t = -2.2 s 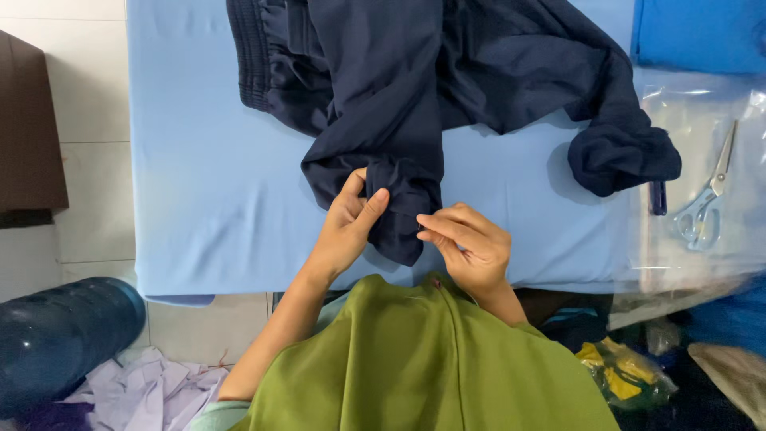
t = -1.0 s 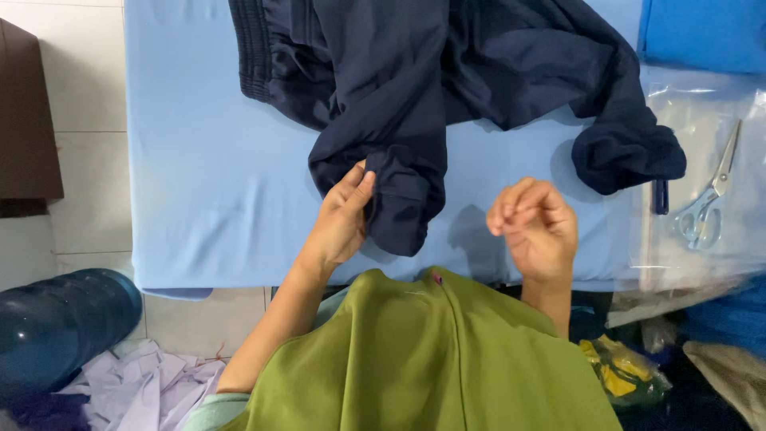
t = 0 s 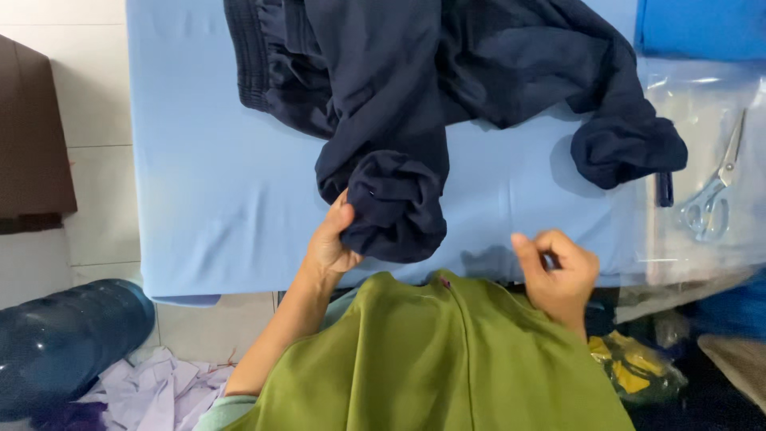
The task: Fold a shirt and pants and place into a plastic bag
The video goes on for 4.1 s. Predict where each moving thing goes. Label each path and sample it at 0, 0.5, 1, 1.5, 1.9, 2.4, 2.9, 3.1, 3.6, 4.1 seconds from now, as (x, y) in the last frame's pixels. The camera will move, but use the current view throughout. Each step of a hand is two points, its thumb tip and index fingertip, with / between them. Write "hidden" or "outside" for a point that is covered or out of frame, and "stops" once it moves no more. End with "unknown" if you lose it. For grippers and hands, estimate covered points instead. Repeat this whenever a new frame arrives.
navy track pants with turquoise stripes: (413, 84) (414, 81) (413, 86) (414, 85) (413, 89) (412, 87) (412, 75) (414, 69) (431, 50) (417, 53)
left hand: (352, 216)/(371, 188) (369, 198)/(382, 190) (342, 200)/(372, 201) (348, 209)/(370, 200) (363, 216)/(376, 218) (415, 264)/(416, 204) (340, 226)/(390, 211) (413, 291)/(406, 259) (398, 263)/(420, 205) (251, 57)/(178, 36)
right hand: (517, 241)/(532, 273) (458, 192)/(451, 192) (442, 257)/(448, 265) (425, 245)/(402, 220) (455, 230)/(435, 217) (496, 232)/(439, 208) (492, 224)/(466, 204) (445, 239)/(462, 223) (556, 191)/(564, 194) (682, 173)/outside

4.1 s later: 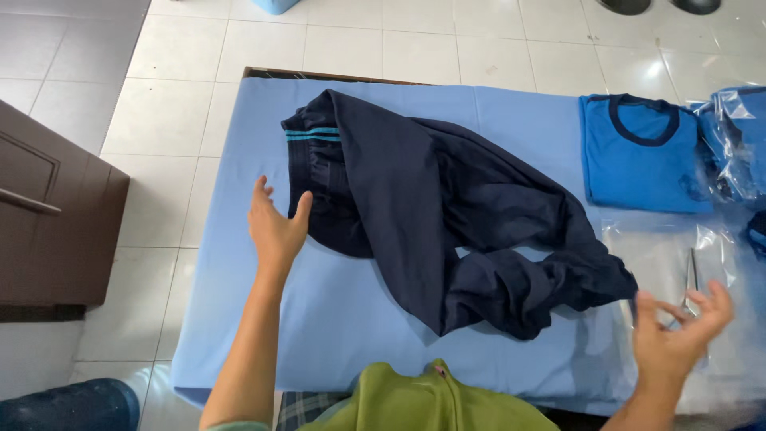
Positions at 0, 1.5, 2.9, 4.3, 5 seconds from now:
navy track pants with turquoise stripes: (425, 204) (385, 243) (416, 242) (417, 247) (422, 243)
left hand: (310, 202)/(263, 186) (434, 380)/(427, 317) (376, 300)/(375, 323) (312, 313)/(325, 308) (277, 268)/(291, 248)
right hand: (640, 302)/(712, 291) (471, 354)/(479, 351) (503, 326)/(504, 373) (607, 250)/(650, 221) (730, 275)/(715, 267)

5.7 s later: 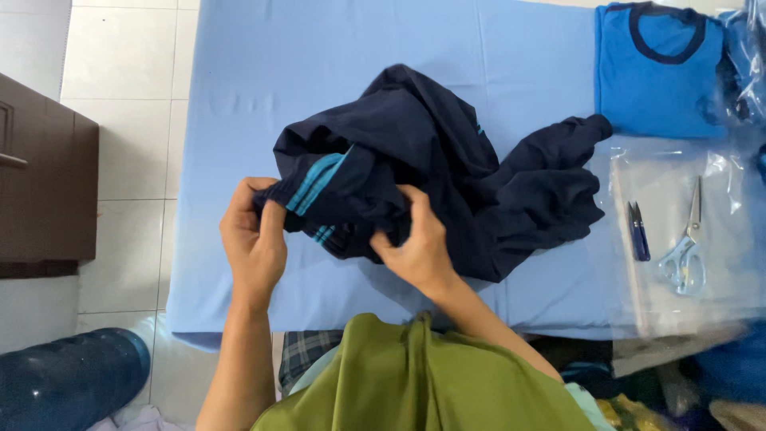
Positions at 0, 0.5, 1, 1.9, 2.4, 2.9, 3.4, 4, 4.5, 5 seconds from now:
navy track pants with turquoise stripes: (431, 174) (428, 219) (450, 224) (423, 211) (433, 220) (417, 217) (407, 219) (411, 223) (422, 219) (418, 220)
left hand: (278, 199)/(288, 200) (337, 182)/(349, 203) (371, 302)/(380, 270) (266, 220)/(335, 187) (268, 231)/(259, 215) (384, 297)/(344, 204) (344, 275)/(288, 201) (309, 254)/(319, 258) (379, 219)/(367, 210) (340, 230)/(344, 233)
right hand: (380, 236)/(400, 190) (455, 213)/(488, 180) (479, 226)/(468, 214) (414, 224)/(424, 218) (464, 183)/(440, 188) (418, 236)/(425, 222) (403, 251)/(401, 167) (420, 230)/(425, 229) (411, 231)/(428, 235) (414, 230)/(428, 236)

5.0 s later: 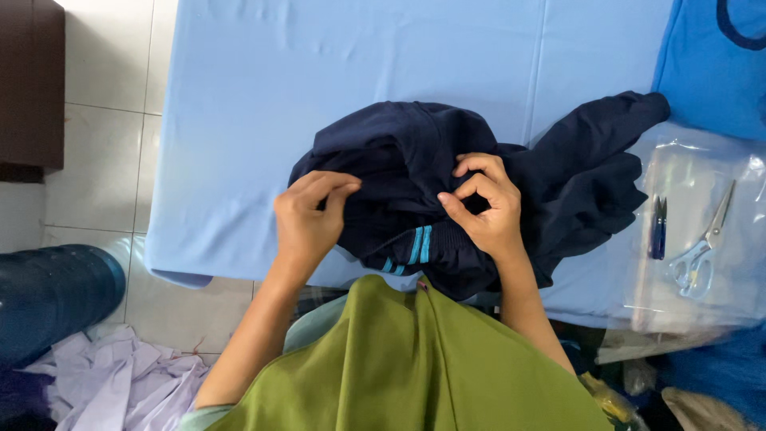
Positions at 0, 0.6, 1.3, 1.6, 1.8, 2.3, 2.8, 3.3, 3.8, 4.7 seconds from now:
navy track pants with turquoise stripes: (443, 186) (432, 185) (439, 180) (434, 170) (429, 174) (439, 174) (433, 173) (433, 176) (440, 174) (451, 187)
left hand: (357, 185)/(362, 189) (143, 293)/(68, 299) (421, 226)/(390, 254) (396, 252)/(379, 176) (383, 251)/(359, 198) (382, 228)/(387, 207) (360, 241)/(331, 219) (369, 210)/(364, 202) (347, 226)/(346, 222) (244, 203)/(242, 206)
right hand: (441, 198)/(455, 206) (427, 188)/(453, 188) (445, 127)/(468, 129) (424, 205)/(425, 165) (436, 206)/(430, 164) (471, 193)/(460, 151) (444, 210)/(447, 166) (438, 212)/(448, 168) (395, 246)/(390, 231) (668, 225)/(694, 213)

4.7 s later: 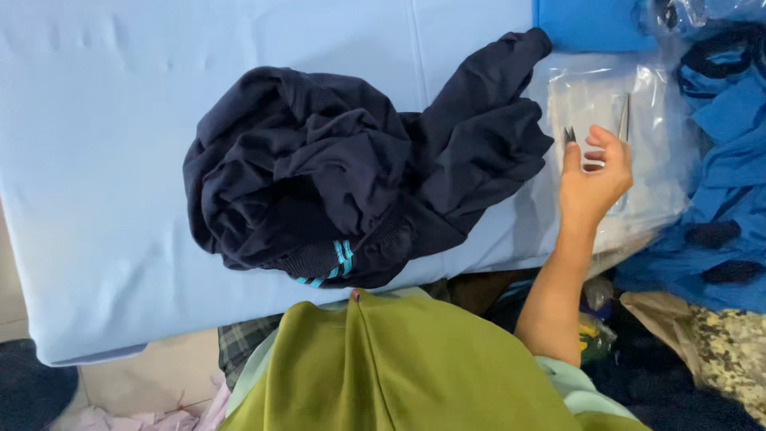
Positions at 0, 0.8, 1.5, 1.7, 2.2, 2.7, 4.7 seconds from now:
navy track pants with turquoise stripes: (353, 174) (346, 162) (370, 156) (369, 156) (373, 179) (374, 180) hidden
dark blue thread snips: (571, 144) (398, 198) (442, 186) (455, 182) (488, 172) (591, 133) (592, 153)
left hand: (109, 257)/(109, 262) (326, 285)/(329, 284) (380, 268)/(367, 272) (388, 293)/(357, 265) (184, 294)/(191, 287) (323, 281)/(315, 256) unknown
right hand: (576, 153)/(594, 136) (359, 213)/(393, 204) (435, 164)/(411, 156) (441, 175)/(411, 165) (473, 193)/(472, 167) (598, 135)/(614, 113) unknown

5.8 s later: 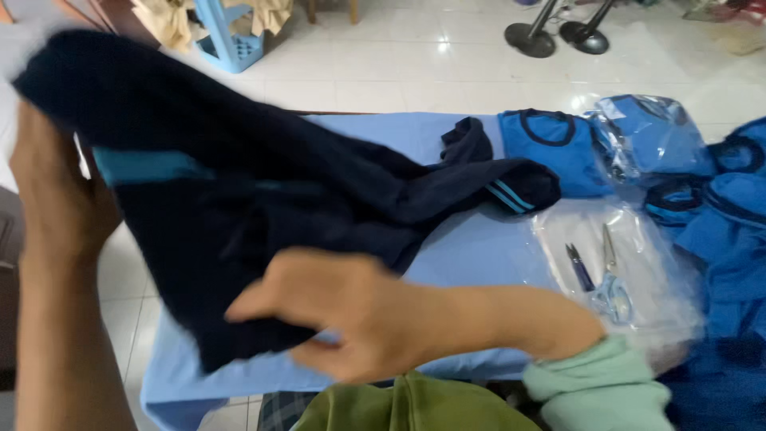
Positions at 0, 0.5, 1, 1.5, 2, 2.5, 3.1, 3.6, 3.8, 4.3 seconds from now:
navy track pants with turquoise stripes: (311, 192) (331, 251) (336, 249) (330, 258) (331, 163) (362, 245) (369, 252) (365, 251) (383, 245) (371, 253)
left hand: (74, 136)/(87, 109) (170, 326)/(161, 331) (163, 344)/(179, 349) (136, 310)/(155, 329) (43, 254)/(39, 272) (143, 348)/(150, 333) (140, 342)/(143, 347) (137, 329)/(134, 339) (143, 344)/(144, 314) (155, 339)/(126, 323)
right hand: (286, 348)/(238, 322) (450, 241)/(430, 200) (516, 146)/(522, 126) (450, 179)/(449, 148) (612, 156)/(613, 160) (618, 245)/(623, 249) (610, 249)/(612, 238) (584, 220)/(587, 201) (620, 193)/(640, 197) (586, 222)/(590, 209)

